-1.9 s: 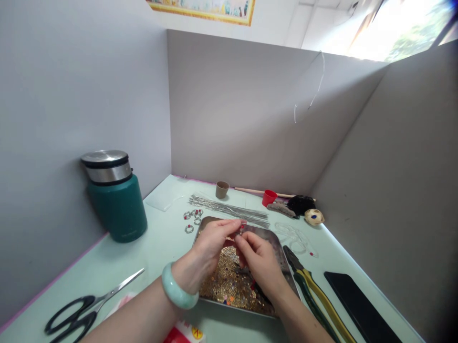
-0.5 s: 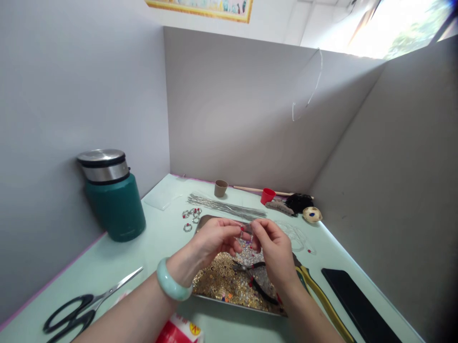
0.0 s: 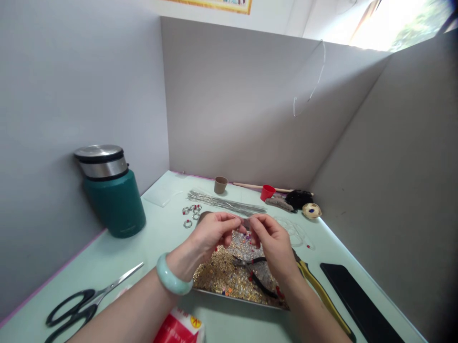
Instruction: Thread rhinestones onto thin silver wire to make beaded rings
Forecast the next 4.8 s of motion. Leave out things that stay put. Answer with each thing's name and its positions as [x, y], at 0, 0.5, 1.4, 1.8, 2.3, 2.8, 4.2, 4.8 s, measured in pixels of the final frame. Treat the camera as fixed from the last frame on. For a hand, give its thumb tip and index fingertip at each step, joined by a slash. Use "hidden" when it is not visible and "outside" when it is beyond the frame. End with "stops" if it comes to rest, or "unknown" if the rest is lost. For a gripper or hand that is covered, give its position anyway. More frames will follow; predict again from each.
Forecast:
thin silver wire with rhinestones: [244, 221] [235, 219] [250, 229] [252, 231] [250, 230] [252, 230] [244, 222] [237, 229]
left hand: [243, 221]/[244, 224] [234, 217]/[235, 220] [250, 233]/[245, 242] [250, 237]/[246, 245] [250, 236]/[245, 244] [252, 232]/[250, 240] [242, 218]/[241, 226] [236, 232]/[236, 242]
right hand: [253, 220]/[248, 223] [245, 241]/[241, 244] [261, 208]/[257, 214] [262, 211]/[259, 215] [262, 212]/[260, 214] [262, 213]/[255, 211] [249, 221]/[247, 223] [241, 231]/[238, 235]

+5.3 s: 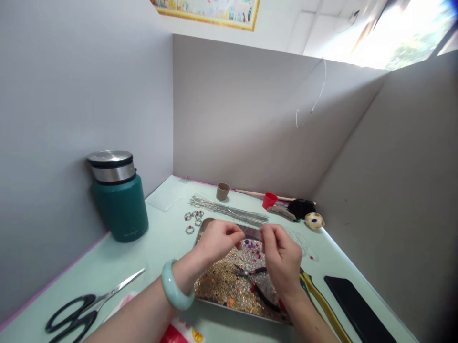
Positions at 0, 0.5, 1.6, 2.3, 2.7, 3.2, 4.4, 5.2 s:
thin silver wire with rhinestones: [248, 235] [255, 250] [243, 235] [243, 228] [246, 229] [249, 231] [236, 224] [239, 232]
left hand: [245, 235]/[245, 244] [259, 256]/[258, 264] [247, 228]/[243, 227] [244, 224]/[244, 236] [248, 231]/[249, 235] [252, 232]/[249, 238] [238, 219]/[239, 229] [242, 223]/[244, 233]
right hand: [264, 228]/[259, 234] [254, 234]/[252, 237] [239, 237]/[236, 238] [242, 233]/[242, 245] [243, 233]/[242, 248] [254, 226]/[250, 230] [248, 237]/[246, 246] [254, 257]/[253, 260]

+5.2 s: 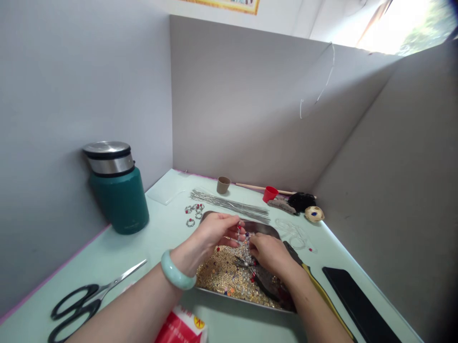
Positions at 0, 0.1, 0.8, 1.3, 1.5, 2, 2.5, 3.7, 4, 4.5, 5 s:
thin silver wire with rhinestones: [240, 224] [240, 224] [252, 231] [251, 231] [252, 231] [252, 231] [252, 231] [254, 227] [251, 226] [249, 222] [243, 230]
left hand: [243, 215]/[244, 225] [243, 216]/[245, 226] [254, 237]/[249, 244] [254, 236]/[249, 244] [253, 235]/[249, 243] [254, 236]/[249, 243] [255, 236]/[250, 244] [256, 226]/[256, 234] [250, 222]/[250, 229] [248, 223]/[247, 228] [240, 231]/[240, 241]
right hand: [254, 249]/[253, 251] [254, 249]/[252, 252] [267, 214]/[263, 219] [266, 216]/[264, 217] [266, 217]/[264, 216] [266, 217]/[264, 216] [267, 216]/[264, 216] [260, 222]/[259, 224] [258, 222]/[256, 220] [254, 224]/[252, 228] [247, 229]/[245, 232]

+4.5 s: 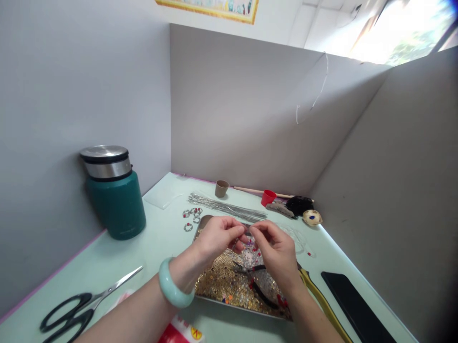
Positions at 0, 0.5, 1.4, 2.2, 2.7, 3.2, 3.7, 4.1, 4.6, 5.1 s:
thin silver wire with rhinestones: [247, 227] [241, 235] [254, 248] [248, 225] [244, 225] [257, 234] [250, 224] [247, 221] [246, 223] [241, 226]
left hand: [246, 228]/[246, 233] [238, 236]/[238, 246] [255, 256]/[252, 270] [249, 222]/[245, 233] [241, 226]/[241, 237] [241, 249]/[249, 250] [251, 226]/[253, 230] [245, 220]/[252, 231] [247, 223]/[246, 225] [243, 222]/[240, 234]
right hand: [252, 229]/[251, 232] [245, 234]/[243, 237] [252, 236]/[253, 241] [256, 230]/[253, 227] [253, 230]/[248, 225] [261, 234]/[262, 240] [252, 228]/[250, 224] [256, 224]/[251, 224] [250, 225]/[248, 223] [241, 231]/[237, 242]

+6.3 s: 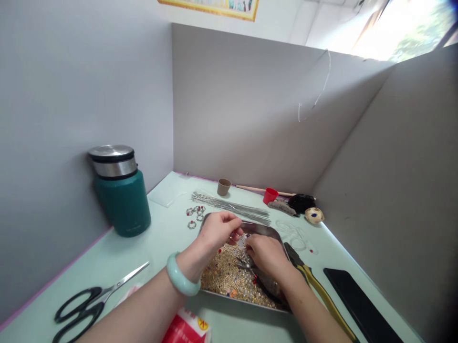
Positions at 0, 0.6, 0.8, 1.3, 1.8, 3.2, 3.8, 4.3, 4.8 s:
thin silver wire with rhinestones: [242, 224] [250, 229] [252, 230] [252, 231] [252, 230] [255, 227] [247, 224] [249, 224] [251, 223]
left hand: [244, 220]/[242, 225] [252, 231]/[248, 238] [255, 233]/[250, 240] [256, 233]/[251, 240] [254, 232]/[249, 238] [255, 232]/[255, 228] [249, 222]/[248, 229] [251, 223]/[250, 233] [252, 223]/[249, 231]
right hand: [251, 247]/[249, 252] [263, 218]/[259, 221] [265, 218]/[261, 218] [264, 218]/[261, 219] [264, 220]/[262, 219] [261, 223]/[258, 222] [253, 228]/[251, 229] [254, 231]/[248, 229] [259, 227]/[253, 225]

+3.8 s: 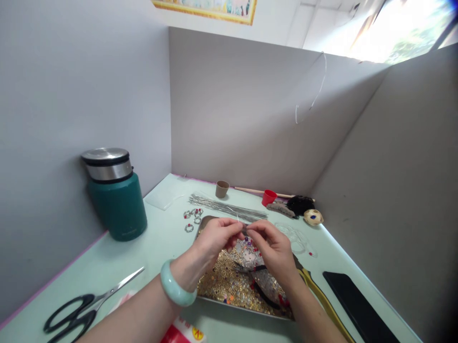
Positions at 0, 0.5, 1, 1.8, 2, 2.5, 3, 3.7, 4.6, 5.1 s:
thin silver wire with rhinestones: [244, 228] [245, 228] [248, 226] [255, 246] [253, 245] [247, 235] [248, 231] [248, 224] [242, 226] [243, 224]
left hand: [245, 226]/[245, 233] [248, 227]/[247, 236] [249, 227]/[246, 234] [244, 255]/[246, 264] [247, 255]/[251, 261] [246, 238]/[247, 248] [247, 231]/[245, 242] [246, 221]/[253, 232] [247, 221]/[249, 237] [247, 226]/[247, 229]
right hand: [250, 231]/[248, 233] [251, 234]/[244, 233] [256, 230]/[250, 228] [257, 244]/[259, 250] [255, 244]/[256, 247] [255, 231]/[248, 229] [257, 233]/[253, 233] [257, 225]/[251, 224] [242, 231]/[239, 242] [249, 228]/[245, 234]

